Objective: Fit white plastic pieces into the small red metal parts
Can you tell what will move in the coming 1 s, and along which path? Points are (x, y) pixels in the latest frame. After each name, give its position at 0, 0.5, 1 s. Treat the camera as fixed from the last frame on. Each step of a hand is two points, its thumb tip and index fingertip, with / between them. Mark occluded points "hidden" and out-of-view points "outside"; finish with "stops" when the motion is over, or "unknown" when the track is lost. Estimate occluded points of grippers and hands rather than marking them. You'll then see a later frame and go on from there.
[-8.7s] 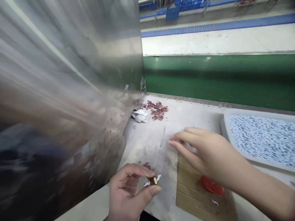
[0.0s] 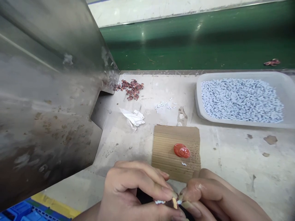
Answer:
small red metal part: (171, 203) (171, 199) (177, 218)
left hand: (185, 217)/(179, 203) (192, 215)/(180, 207) outside

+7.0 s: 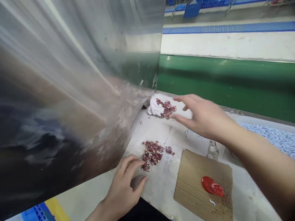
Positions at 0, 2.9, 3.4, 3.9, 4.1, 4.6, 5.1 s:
small red metal part: hidden hidden hidden (197, 200) (174, 182) (162, 177) (164, 182)
small white plastic piece: hidden hidden hidden outside (228, 193) (240, 202) (232, 195)
left hand: (142, 173)/(144, 162) outside outside (213, 216)/(213, 203) (176, 184)/(183, 186) (174, 182)/(179, 181) (174, 186)/(177, 192)

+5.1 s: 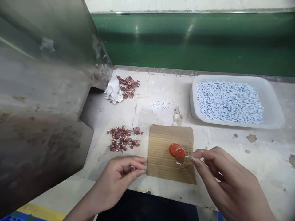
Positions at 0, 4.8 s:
left hand: (141, 168)/(144, 172) outside

